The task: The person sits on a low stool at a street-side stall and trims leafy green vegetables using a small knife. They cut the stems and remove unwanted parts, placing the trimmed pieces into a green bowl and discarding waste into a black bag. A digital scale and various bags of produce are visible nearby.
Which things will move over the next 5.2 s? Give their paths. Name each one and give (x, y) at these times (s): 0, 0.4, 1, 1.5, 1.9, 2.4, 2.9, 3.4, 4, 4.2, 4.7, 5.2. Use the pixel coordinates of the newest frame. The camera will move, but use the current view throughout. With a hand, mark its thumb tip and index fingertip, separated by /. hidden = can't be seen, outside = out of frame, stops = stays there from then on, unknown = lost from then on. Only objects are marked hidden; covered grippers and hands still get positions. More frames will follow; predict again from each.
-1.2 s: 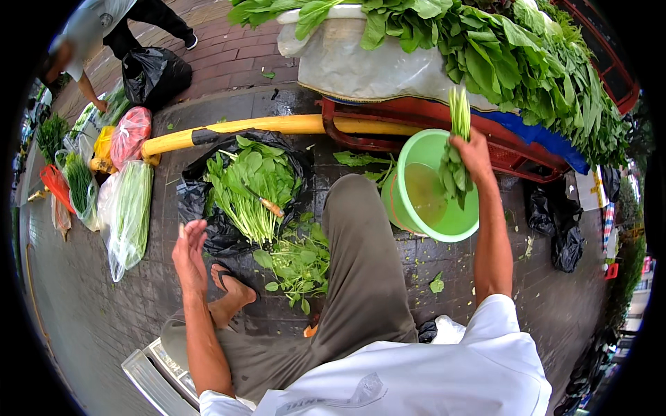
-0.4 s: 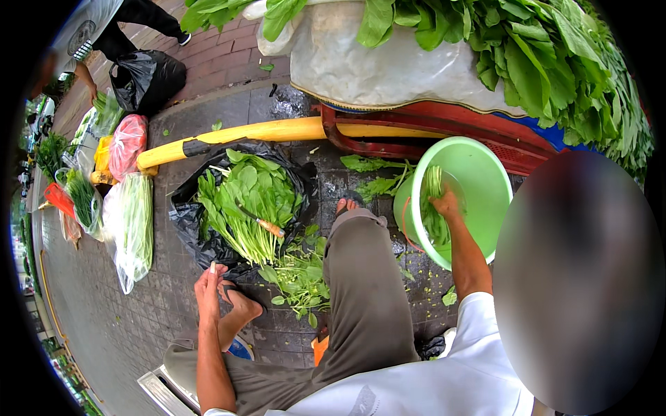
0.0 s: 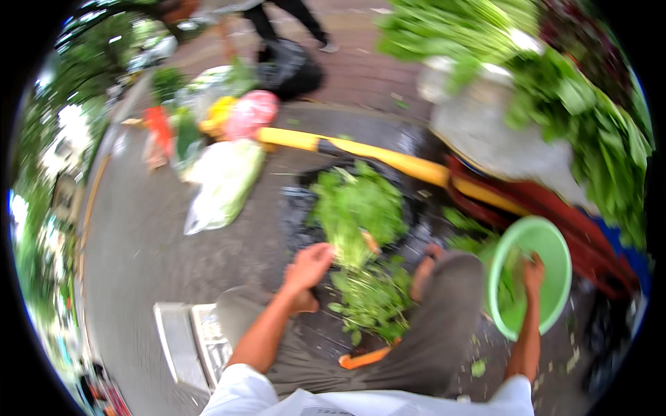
bunch of trimmed leafy greens: (511, 279) (504, 293) stops
left hand: (333, 254)/(331, 250) (287, 259)/(279, 244) (239, 274)/(233, 267) (236, 276)/(230, 270) (247, 279)/(237, 268) (258, 274)/(247, 262) (255, 274)/(245, 264) (258, 274)/(248, 263) (255, 275)/(245, 265) (256, 274)/(246, 264) (256, 274)/(246, 264) (247, 271)/(237, 259)
right hand: (524, 258)/(531, 248) (496, 192)/(495, 178) (354, 240)/(351, 226) (358, 238)/(355, 223) (357, 232)/(353, 219) (361, 237)/(358, 223) (363, 237)/(361, 224) (362, 238)/(359, 223) (362, 238)/(359, 223) (363, 237)/(360, 223) (364, 227)/(361, 211) (356, 197)/(361, 169)

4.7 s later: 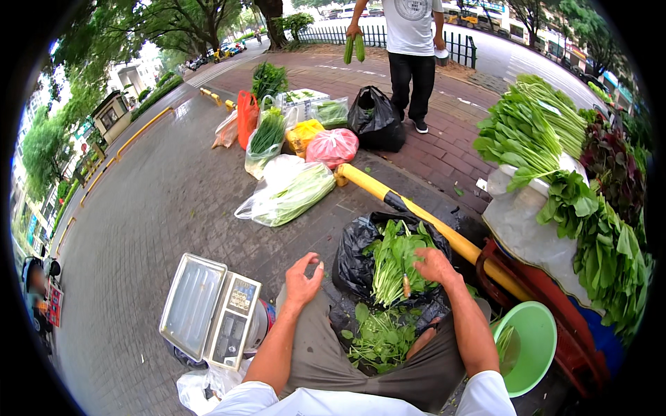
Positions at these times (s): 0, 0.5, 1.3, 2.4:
pair of green bitter gourds: (354, 48) (354, 48) (354, 48) (189, 295)
left hand: (321, 267)/(317, 255) (314, 261)/(310, 248) (356, 204)/(327, 179) (296, 287)/(280, 265)
right hand: (417, 266)/(417, 254) (425, 240)/(435, 221) (425, 202)/(443, 181) (336, 278)/(336, 272)

